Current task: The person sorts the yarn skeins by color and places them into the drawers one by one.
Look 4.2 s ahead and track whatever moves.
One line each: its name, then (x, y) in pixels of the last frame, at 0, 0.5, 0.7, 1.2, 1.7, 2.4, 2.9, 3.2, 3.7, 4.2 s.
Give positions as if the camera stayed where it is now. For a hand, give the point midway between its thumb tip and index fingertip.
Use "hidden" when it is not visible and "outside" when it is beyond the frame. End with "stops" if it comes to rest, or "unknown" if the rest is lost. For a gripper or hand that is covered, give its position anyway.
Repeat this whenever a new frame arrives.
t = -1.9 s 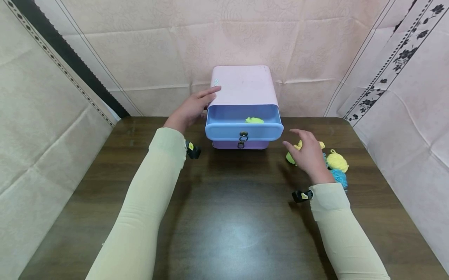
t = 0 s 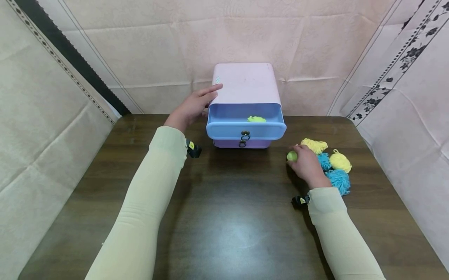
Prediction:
lime green yarn ball: (293, 156) (292, 156) (291, 156) (291, 152) (292, 142) (297, 134) (299, 130) (300, 128) (299, 123) (296, 120)
right hand: (288, 155) (287, 155) (287, 154) (286, 149) (286, 139) (291, 128) (294, 124) (296, 122) (296, 117) (293, 114)

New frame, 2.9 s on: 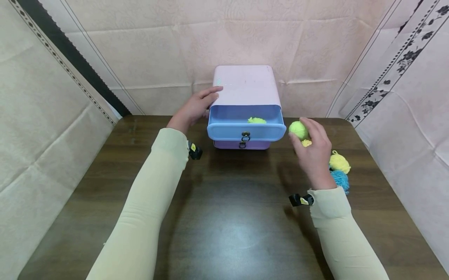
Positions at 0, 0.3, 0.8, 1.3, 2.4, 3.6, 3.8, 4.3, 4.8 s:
lime green yarn ball: (298, 131) (300, 128) (299, 123) (296, 119) (280, 114) (260, 110) (257, 110) (249, 109) (244, 112)
right hand: (294, 125) (296, 123) (295, 118) (293, 114) (276, 109) (255, 108) (252, 108) (243, 108) (237, 110)

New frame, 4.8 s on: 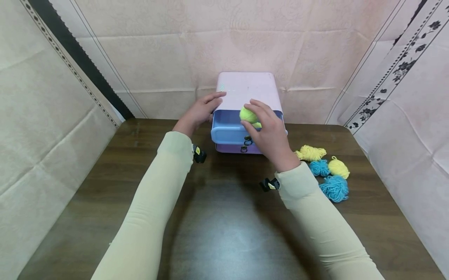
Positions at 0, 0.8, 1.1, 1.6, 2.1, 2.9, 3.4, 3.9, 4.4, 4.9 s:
lime green yarn ball: (249, 115) (226, 124) stops
right hand: (242, 114) (243, 120) (247, 126) (249, 133) (249, 138) (242, 146) (241, 146) (244, 145) (245, 142) (246, 136)

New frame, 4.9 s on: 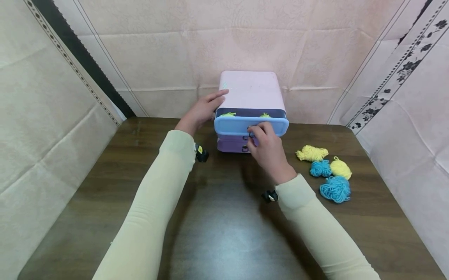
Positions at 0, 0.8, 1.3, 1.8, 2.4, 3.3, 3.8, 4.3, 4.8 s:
right hand: (247, 135) (248, 125) (248, 123) (247, 123) (248, 123) (247, 134) (244, 139) stops

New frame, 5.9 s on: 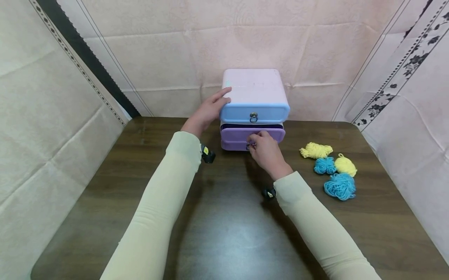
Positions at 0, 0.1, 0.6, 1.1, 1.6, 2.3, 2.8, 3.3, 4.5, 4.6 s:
right hand: (248, 144) (248, 145) (248, 148) (248, 150) (249, 152) (248, 153) (249, 152) (253, 155) (272, 160) (273, 160)

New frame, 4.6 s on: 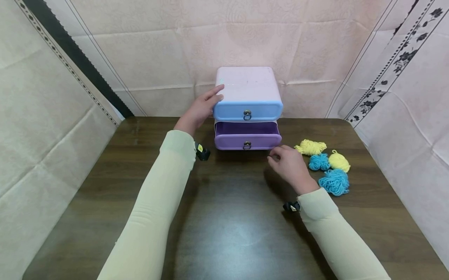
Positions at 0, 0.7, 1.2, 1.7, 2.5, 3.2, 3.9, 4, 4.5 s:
right hand: (268, 158) (275, 158) (281, 158) (287, 158) (296, 156) (300, 159) (306, 164) stops

